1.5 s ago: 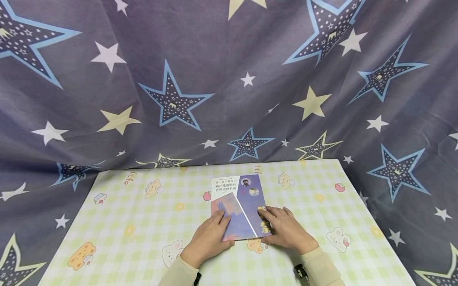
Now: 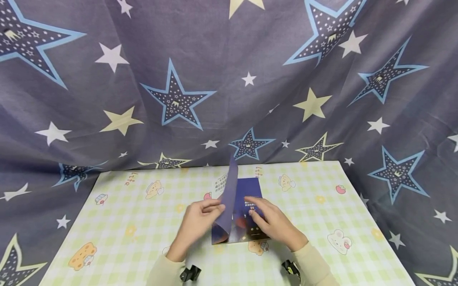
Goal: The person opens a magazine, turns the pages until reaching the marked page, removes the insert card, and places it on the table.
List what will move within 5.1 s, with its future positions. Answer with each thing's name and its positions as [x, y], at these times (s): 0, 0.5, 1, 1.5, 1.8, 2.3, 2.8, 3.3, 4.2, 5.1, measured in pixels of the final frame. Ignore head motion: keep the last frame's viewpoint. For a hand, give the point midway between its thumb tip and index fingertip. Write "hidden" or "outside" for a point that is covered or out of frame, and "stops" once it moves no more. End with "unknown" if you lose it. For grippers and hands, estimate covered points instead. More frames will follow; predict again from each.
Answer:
illustrated magazine with purple cover: [235, 206] [217, 206] [212, 207] stops
left hand: [218, 204] [170, 205] [152, 216] [159, 212] [177, 211] [208, 210] [217, 206] [204, 208] [145, 225] [181, 211]
right hand: [241, 203] [243, 224] [243, 224] [245, 217] [243, 209] [238, 207] [228, 205] [230, 206] [236, 224] [233, 222]

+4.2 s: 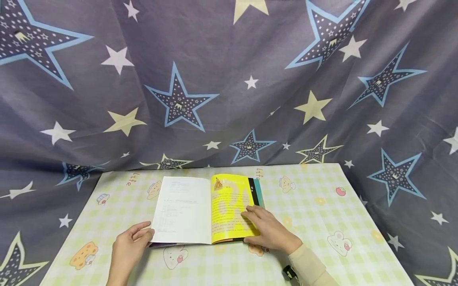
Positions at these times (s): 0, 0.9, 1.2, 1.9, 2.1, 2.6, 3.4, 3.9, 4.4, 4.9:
left hand: [147, 225] [182, 212] [209, 213] [216, 216] [217, 216] [217, 217] [219, 210] [213, 210] [175, 217] [151, 225]
right hand: [237, 225] [234, 223] [234, 226] [234, 226] [233, 226] [239, 216] [229, 206] [228, 205] [234, 222] [235, 225]

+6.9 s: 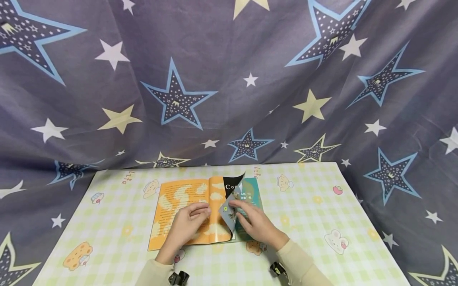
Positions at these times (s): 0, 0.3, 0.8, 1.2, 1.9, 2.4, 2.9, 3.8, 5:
left hand: [204, 206] [209, 210] [184, 213] [154, 223] [145, 232] [145, 228] [163, 218] [215, 212] [158, 224]
right hand: [227, 207] [220, 212] [233, 210] [241, 216] [241, 228] [245, 221] [248, 211] [229, 209] [238, 222]

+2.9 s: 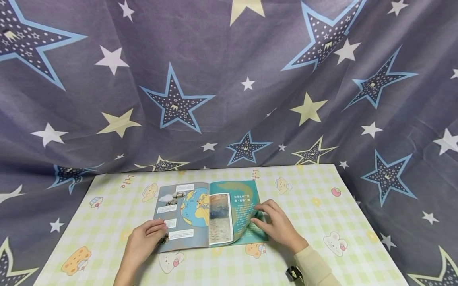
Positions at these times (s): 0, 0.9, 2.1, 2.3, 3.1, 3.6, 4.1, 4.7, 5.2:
left hand: [162, 221] [213, 214] [157, 227] [151, 230] [152, 224] [173, 218] [194, 211] [210, 211] [205, 214]
right hand: [246, 213] [227, 211] [237, 224] [237, 228] [241, 222] [247, 211] [238, 207] [226, 211] [229, 210]

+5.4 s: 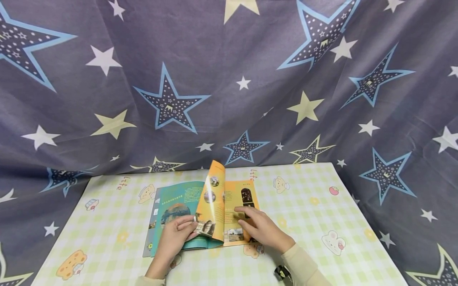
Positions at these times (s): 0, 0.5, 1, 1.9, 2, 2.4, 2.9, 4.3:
left hand: [191, 218] [159, 228] [146, 236] [157, 221] [164, 218] [189, 212] [207, 216] [147, 237]
right hand: [230, 214] [233, 228] [234, 232] [243, 211] [241, 211] [233, 209] [222, 215] [236, 231]

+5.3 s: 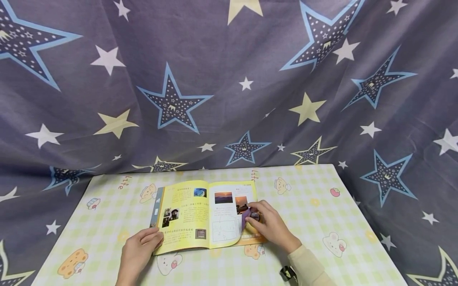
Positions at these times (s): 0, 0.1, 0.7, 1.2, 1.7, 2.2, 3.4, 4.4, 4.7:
left hand: [157, 228] [162, 226] [198, 217] [206, 219] [174, 223] [151, 233] [153, 228] [202, 214] [208, 216]
right hand: [240, 211] [239, 210] [225, 213] [225, 215] [234, 219] [237, 231] [244, 213] [226, 213] [222, 215]

